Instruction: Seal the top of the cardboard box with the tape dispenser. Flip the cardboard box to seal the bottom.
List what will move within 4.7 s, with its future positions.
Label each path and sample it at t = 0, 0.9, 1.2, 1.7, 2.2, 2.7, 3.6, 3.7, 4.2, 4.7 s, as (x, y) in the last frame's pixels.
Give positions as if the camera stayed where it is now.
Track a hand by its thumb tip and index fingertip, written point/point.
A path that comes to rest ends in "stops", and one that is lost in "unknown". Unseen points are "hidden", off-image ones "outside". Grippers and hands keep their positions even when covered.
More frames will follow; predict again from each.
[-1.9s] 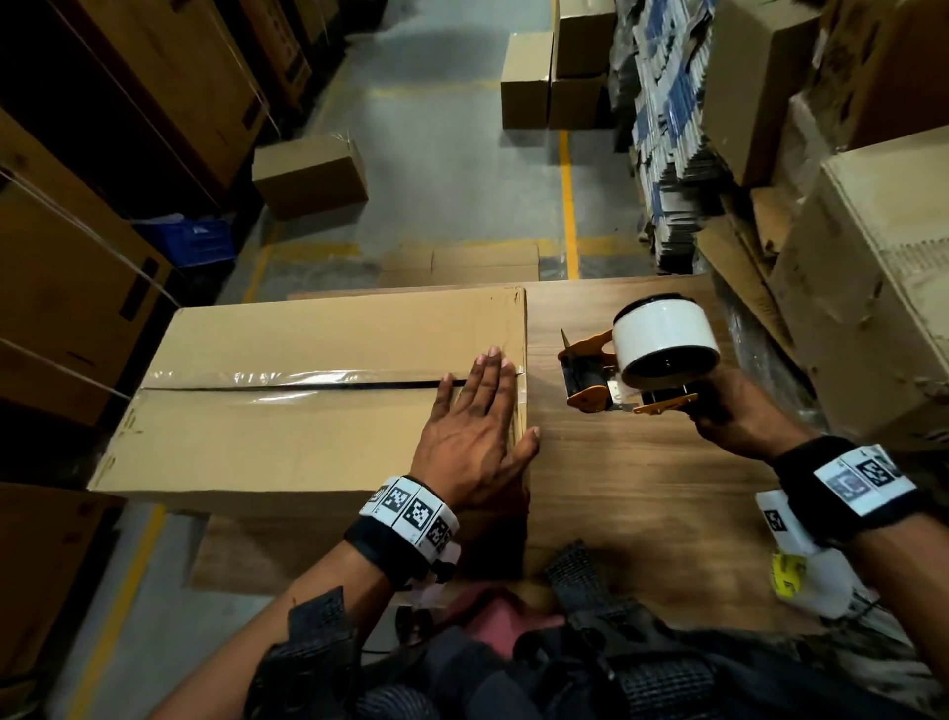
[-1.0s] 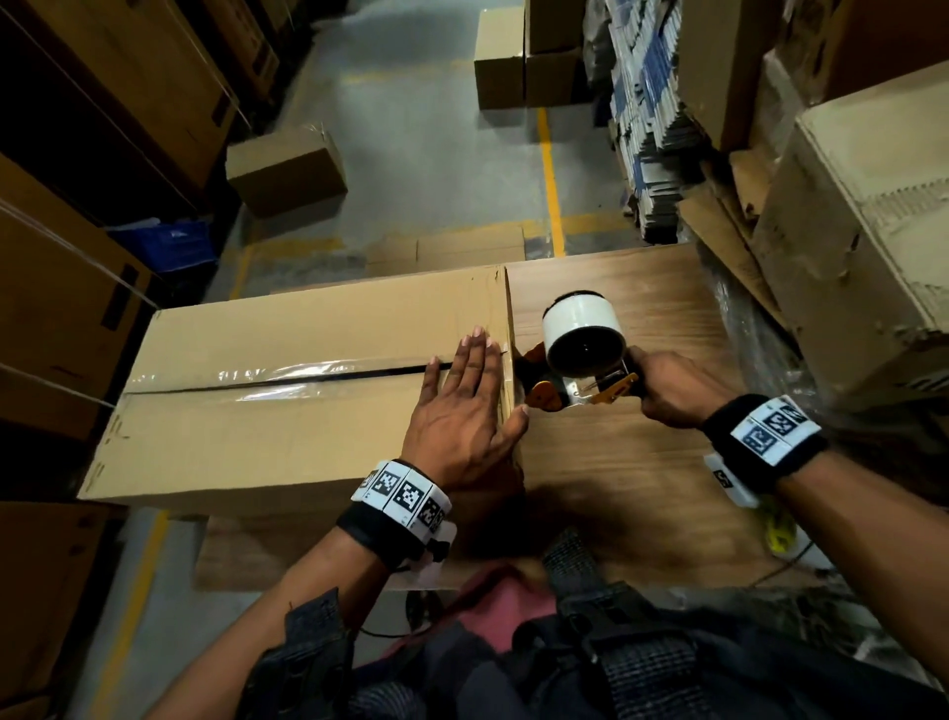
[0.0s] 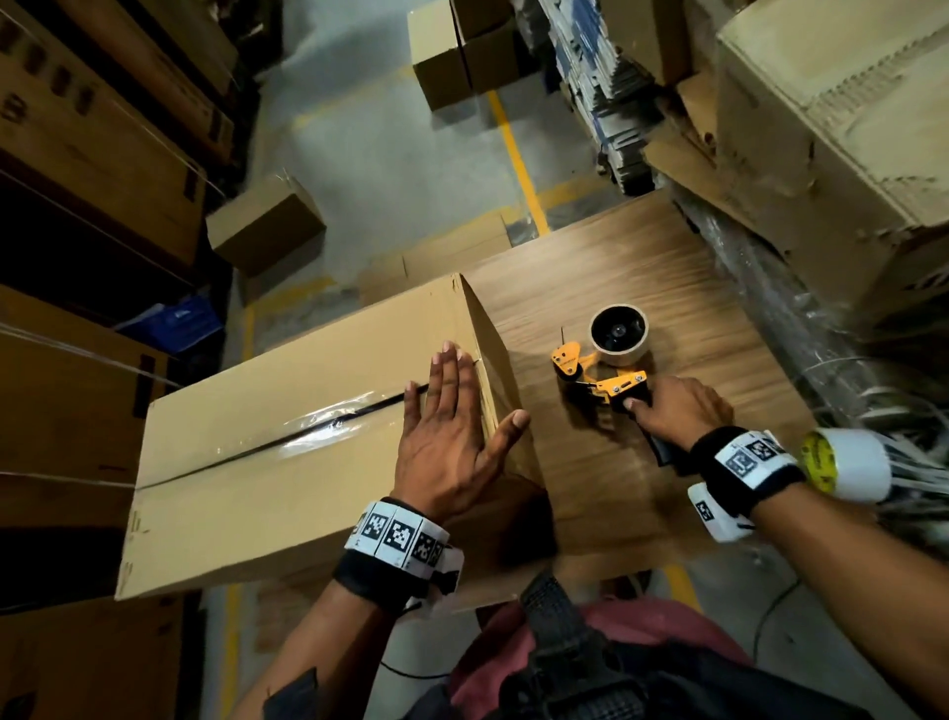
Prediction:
long taped cardboard box: (326, 442) (319, 444) (304, 441) (299, 434) (291, 444) (253, 456) (118, 513) (122, 512) (105, 526) (186, 490)
left hand: (516, 412)/(466, 353) (488, 409)/(466, 355) (448, 424)/(405, 370) (413, 443)/(364, 390) (363, 465)/(319, 413) (241, 492)/(205, 448) (16, 557)/(107, 491) (61, 544)/(131, 486) (82, 543)/(156, 489) (133, 532)/(137, 518)
right hand: (631, 399)/(654, 398) (504, 391)/(507, 342) (462, 376)/(492, 314) (461, 353)/(473, 294) (438, 424)/(437, 357) (332, 434)/(363, 349) (121, 562)/(185, 465) (118, 572)/(191, 469) (106, 577)/(109, 537) (247, 514)/(235, 496)

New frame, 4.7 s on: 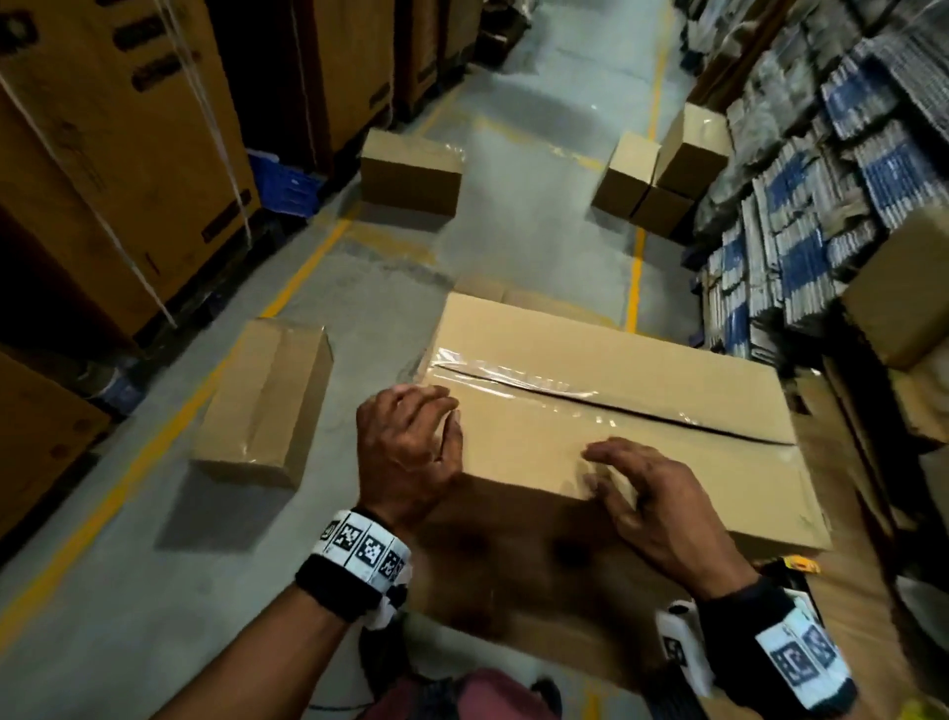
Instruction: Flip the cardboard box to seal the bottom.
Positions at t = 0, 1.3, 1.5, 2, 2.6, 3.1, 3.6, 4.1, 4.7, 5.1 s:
long taped cardboard box: (615, 438) (590, 418) (583, 413) (623, 425) (630, 426) (635, 432) (643, 432) stops
orange and black tape dispenser: (796, 570) (796, 570) (796, 570) (796, 570) (792, 544) (758, 532) (816, 499) (777, 495) (775, 492) (800, 488)
left hand: (451, 415)/(452, 403) (729, 575)/(664, 483) (681, 561)/(656, 492) (648, 597)/(666, 528) (707, 605)/(688, 528) (732, 610)/(700, 529) (907, 569)/(806, 452) (764, 624)/(739, 532) (829, 596)/(740, 530) (811, 583)/(754, 522)
right hand: (595, 482)/(582, 457) (738, 538)/(732, 457) (731, 542)/(728, 470) (734, 597)/(731, 537) (807, 599)/(826, 571) (780, 594)/(779, 597) (920, 645)/(882, 603) (871, 632)/(855, 579) (865, 642)/(840, 577) (875, 639)/(847, 581)

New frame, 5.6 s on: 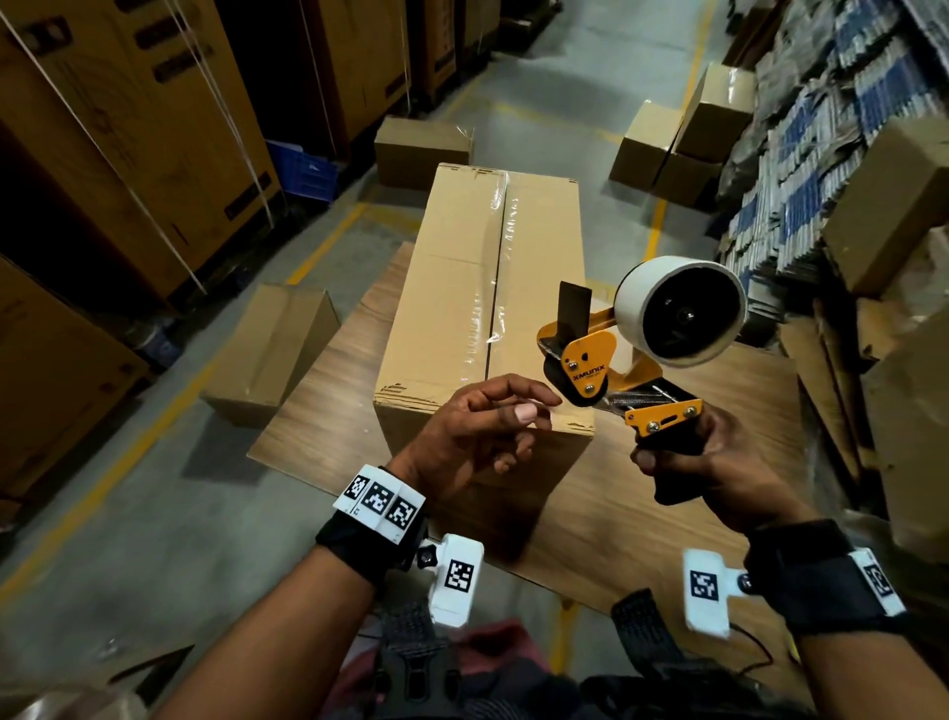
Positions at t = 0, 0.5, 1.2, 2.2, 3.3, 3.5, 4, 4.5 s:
orange and black tape dispenser: (647, 364) (639, 379) (593, 387) (488, 368) (498, 377) (494, 378) (497, 380) (627, 385)
left hand: (536, 409)/(556, 401) (531, 416)/(531, 413) (398, 381)/(395, 382) (355, 386)/(345, 403) (410, 463)/(374, 390) (398, 486)/(376, 427) (414, 442)/(417, 403) (426, 447)/(424, 391)
right hand: (641, 462)/(642, 424) (644, 471)/(644, 420) (626, 465)/(640, 424) (547, 422)/(558, 389) (550, 427)/(541, 394) (549, 426)/(536, 398) (553, 421)/(542, 398) (681, 434)/(666, 417)

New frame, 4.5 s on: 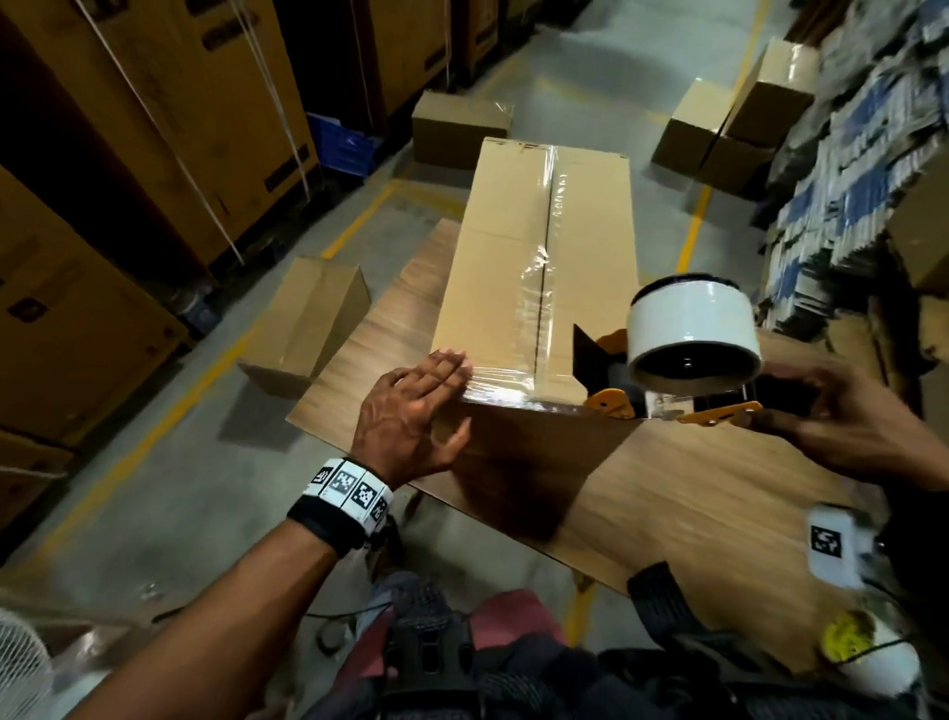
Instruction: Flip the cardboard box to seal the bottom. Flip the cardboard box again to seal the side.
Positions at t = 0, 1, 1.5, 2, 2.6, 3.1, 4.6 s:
long taped cardboard box: (541, 297) (550, 305) (551, 301) (559, 298) (555, 300) (555, 300) (565, 304)
orange and black tape dispenser: (679, 368) (711, 399) (711, 403) (774, 422) (809, 431) (740, 437) (694, 478)
left hand: (466, 420)/(467, 364) (551, 451)/(539, 369) (634, 483)/(620, 396) (635, 481)/(623, 392) (629, 477)/(619, 391) (625, 479)/(619, 393) (605, 474)/(610, 391)
right hand: (735, 422)/(721, 403) (765, 455)/(765, 444) (769, 460)/(764, 442) (828, 486)/(830, 472) (840, 492)/(835, 472) (793, 489)/(785, 471) (715, 542)/(714, 545)

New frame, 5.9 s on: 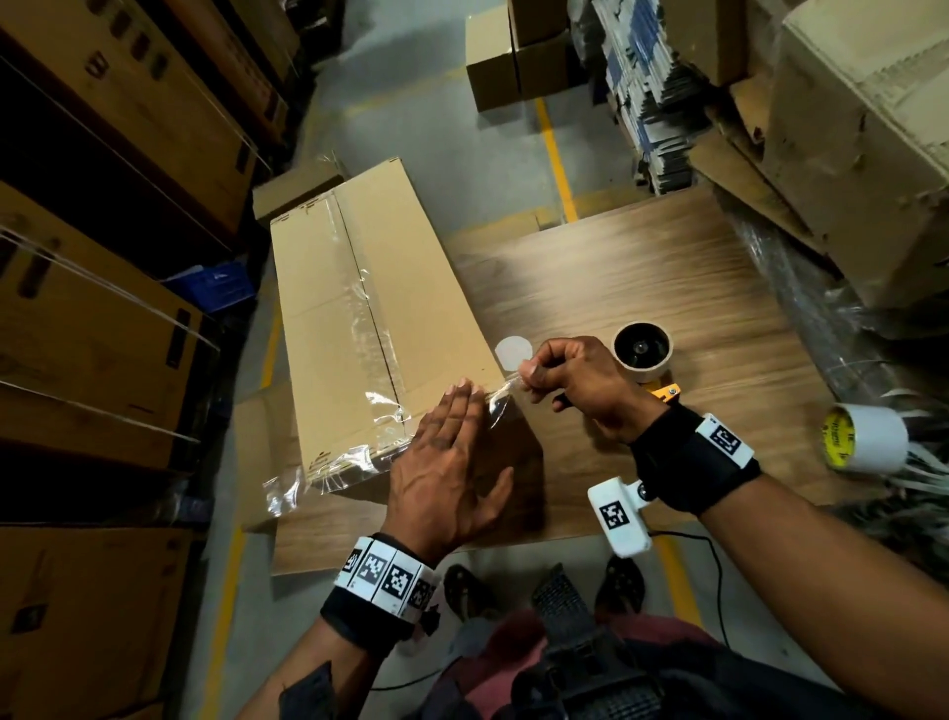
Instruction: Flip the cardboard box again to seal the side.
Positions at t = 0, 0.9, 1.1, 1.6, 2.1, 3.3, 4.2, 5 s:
long taped cardboard box: (385, 334) (389, 346) (380, 353) (370, 357) (378, 356) (368, 341) (352, 320) (320, 321)
left hand: (507, 465)/(473, 390) (464, 436)/(474, 392) (454, 434)/(478, 398) (442, 461)/(477, 400) (437, 452)/(476, 400) (447, 408)/(466, 390) (293, 413)/(294, 402) (282, 440)/(290, 451)
right hand: (519, 365)/(530, 377) (524, 402)/(513, 383) (539, 399)/(529, 380) (499, 452)/(517, 382) (516, 406)/(518, 383) (499, 392)/(489, 373) (449, 396)/(434, 344) (322, 437)/(308, 424)

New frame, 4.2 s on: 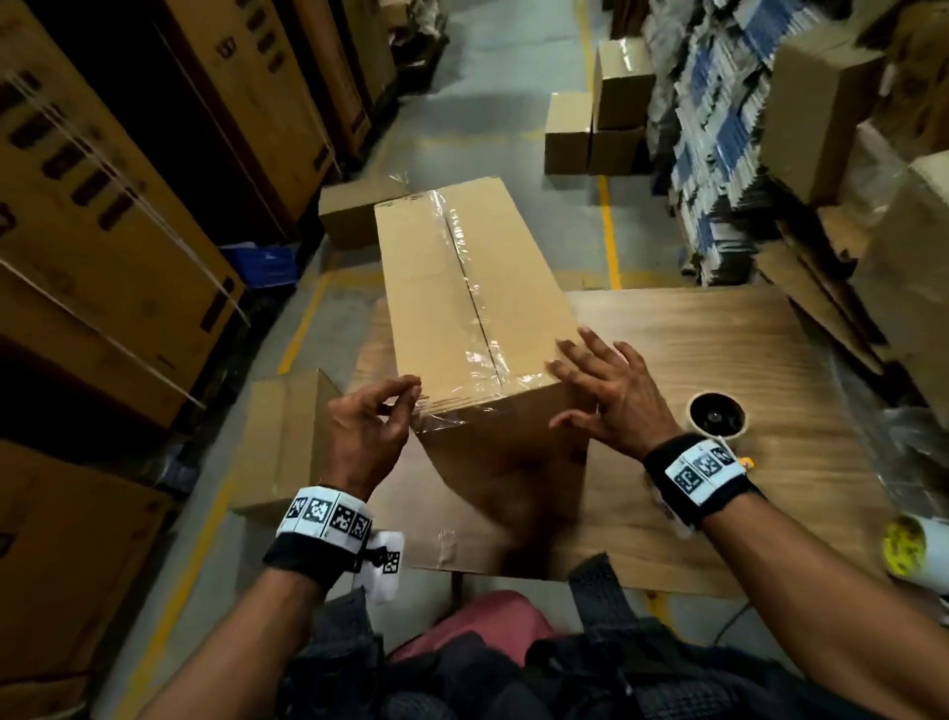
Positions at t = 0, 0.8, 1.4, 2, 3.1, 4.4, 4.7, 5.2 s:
long taped cardboard box: (477, 319) (454, 313) (428, 318) (431, 323) (441, 321) (458, 310) (455, 311) (397, 346)
left hand: (412, 390)/(416, 380) (372, 417)/(376, 429) (393, 405)/(404, 425) (409, 419)/(423, 457) (422, 438)/(410, 411) (481, 406)/(484, 377) (462, 412)/(470, 386) (430, 422)/(380, 386)
right hand: (551, 412)/(549, 360) (425, 421)/(410, 406) (409, 453)/(393, 406) (409, 430)/(400, 389) (424, 415)/(417, 385) (531, 388)/(531, 353) (550, 391)/(542, 357) (453, 422)/(450, 391)

